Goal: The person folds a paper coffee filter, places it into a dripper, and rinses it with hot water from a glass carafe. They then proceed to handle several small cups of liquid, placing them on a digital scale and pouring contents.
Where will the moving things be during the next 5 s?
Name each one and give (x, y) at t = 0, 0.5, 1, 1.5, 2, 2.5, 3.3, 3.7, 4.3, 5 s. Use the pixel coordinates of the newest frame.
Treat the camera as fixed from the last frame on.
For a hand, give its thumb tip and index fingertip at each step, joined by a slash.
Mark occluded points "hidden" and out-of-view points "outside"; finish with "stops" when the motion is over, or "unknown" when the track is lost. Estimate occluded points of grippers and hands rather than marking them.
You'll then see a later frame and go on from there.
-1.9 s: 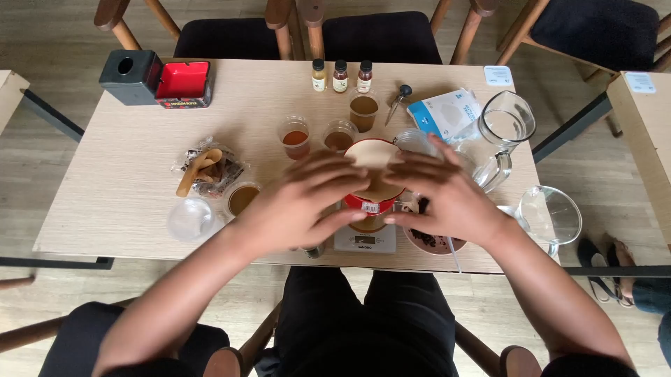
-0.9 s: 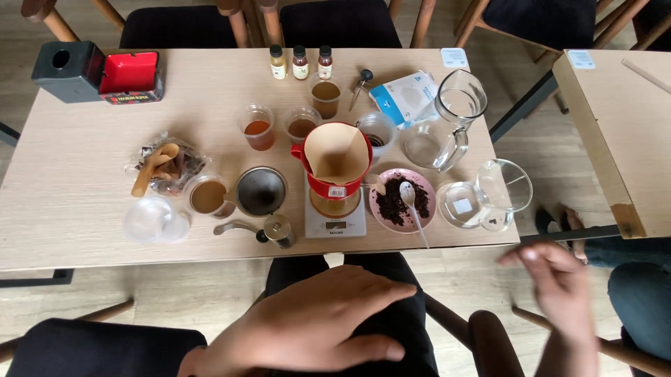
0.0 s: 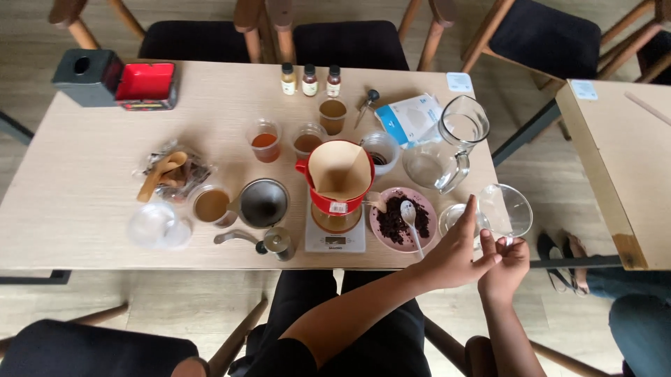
clear glass carafe with flared mouth: (490, 218) (506, 213) (498, 250) (426, 243) (397, 156) (389, 164) (383, 173) (378, 173) (375, 175) (368, 177)
left hand: (500, 259)/(473, 195) (478, 275)/(462, 213) (453, 299)/(436, 226) (421, 291)/(394, 221) (420, 238)/(397, 186) (420, 237)/(401, 192) (424, 241)/(412, 206) (421, 239)/(410, 204) stops
right hand: (486, 231)/(502, 244) (514, 255)/(534, 258) (515, 253)/(542, 255) (459, 247)/(481, 227) (427, 194)/(447, 167) (409, 189)/(433, 142) (393, 185)/(412, 144) (387, 184)/(408, 142) (380, 183)/(398, 144) (373, 184)/(392, 147)

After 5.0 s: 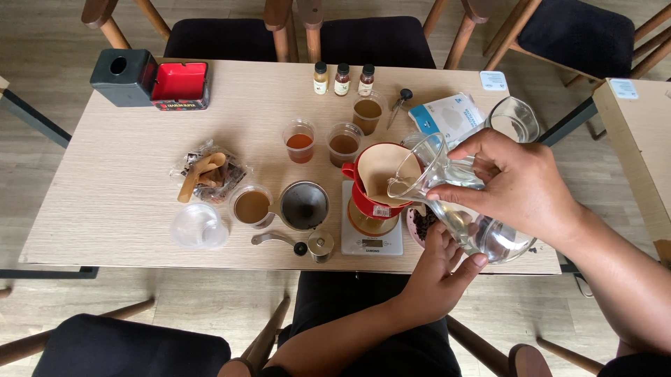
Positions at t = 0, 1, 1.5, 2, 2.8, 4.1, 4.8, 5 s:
clear glass carafe with flared mouth: (461, 199) (469, 166) (476, 176) (476, 189) (471, 187) (468, 177) (474, 183) (477, 186)
left hand: (482, 258)/(466, 221) (471, 303)/(466, 275) (380, 347)/(392, 333) (439, 258)/(450, 257) (483, 247)/(469, 203) (479, 235)/(473, 201) (486, 239)/(481, 207) (488, 243)/(482, 211)
right hand: (437, 197)/(460, 160) (447, 162)/(478, 125) (462, 173)/(490, 137) (462, 184)/(490, 149) (453, 184)/(481, 148) (440, 172)/(469, 138) (450, 179)/(477, 143) (453, 181)/(479, 147)

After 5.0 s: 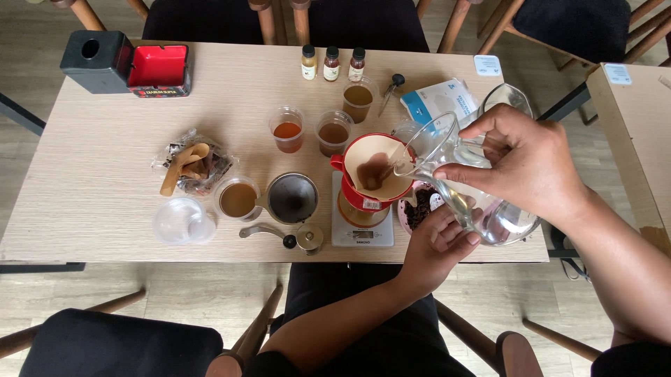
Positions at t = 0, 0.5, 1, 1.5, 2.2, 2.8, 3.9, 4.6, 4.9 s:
clear glass carafe with flared mouth: (467, 179) (469, 190) (461, 194) (446, 184) (443, 156) (452, 145) (480, 155) (489, 177) (490, 186)
left hand: (476, 237)/(471, 203) (480, 249)/(475, 213) (474, 254)/(468, 218) (461, 245)/(453, 205) (458, 219)/(450, 182) (463, 205)/(458, 173) (487, 216)/(482, 184) (496, 237)/(490, 203) (497, 247)/(492, 213)
right hand: (441, 175)/(469, 139) (443, 187)/(471, 151) (432, 196)/(458, 156) (414, 186)/(440, 144) (409, 154)/(439, 112) (419, 138)/(448, 99) (451, 147)/(482, 108) (459, 172)/(490, 133) (459, 181)/(490, 144)

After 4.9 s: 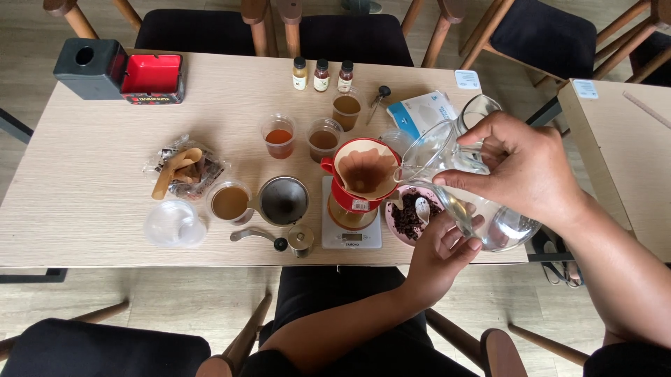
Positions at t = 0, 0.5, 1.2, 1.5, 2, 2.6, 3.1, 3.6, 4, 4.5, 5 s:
clear glass carafe with flared mouth: (469, 185) (463, 193) (441, 195) (430, 191) (419, 179) (421, 153) (434, 149) (462, 156) (487, 188) (512, 207) (509, 219)
left hand: (477, 242)/(473, 212) (474, 249)/(468, 216) (457, 251)/(449, 215) (448, 247)/(441, 213) (438, 237)/(430, 202) (435, 211)/(429, 181) (444, 204)/(442, 176) (450, 218)/(428, 183) (486, 222)/(462, 173) (517, 230)/(503, 186) (506, 237)/(503, 195)
right hand: (440, 181)/(468, 146) (435, 192)/(460, 157) (413, 197)/(435, 158) (400, 192)/(423, 152) (389, 180)/(411, 140) (391, 145)/(418, 106) (409, 138)/(437, 102) (463, 146)/(500, 123) (534, 189)/(541, 175) (569, 206)/(545, 210) (551, 212)/(536, 227)

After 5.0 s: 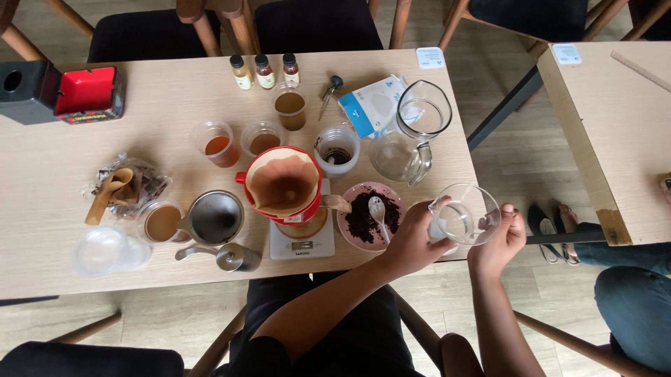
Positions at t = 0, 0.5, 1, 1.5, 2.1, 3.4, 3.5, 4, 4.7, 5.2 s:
left hand: (456, 241)/(449, 196) (459, 235)/(451, 193) (452, 261)/(430, 210) (368, 311)/(364, 250) (260, 234)/(212, 161) (266, 220)/(231, 138) (264, 220)/(237, 142) (271, 218)/(259, 164) stops
right hand: (512, 207)/(496, 224) (508, 204)/(490, 220) (547, 216)/(539, 202) (429, 223)/(443, 229) (318, 206)/(332, 132) (304, 223)/(324, 131) (303, 225)/(317, 137) (295, 214)/(301, 169) (300, 218)/(305, 171) (301, 217)/(305, 171)

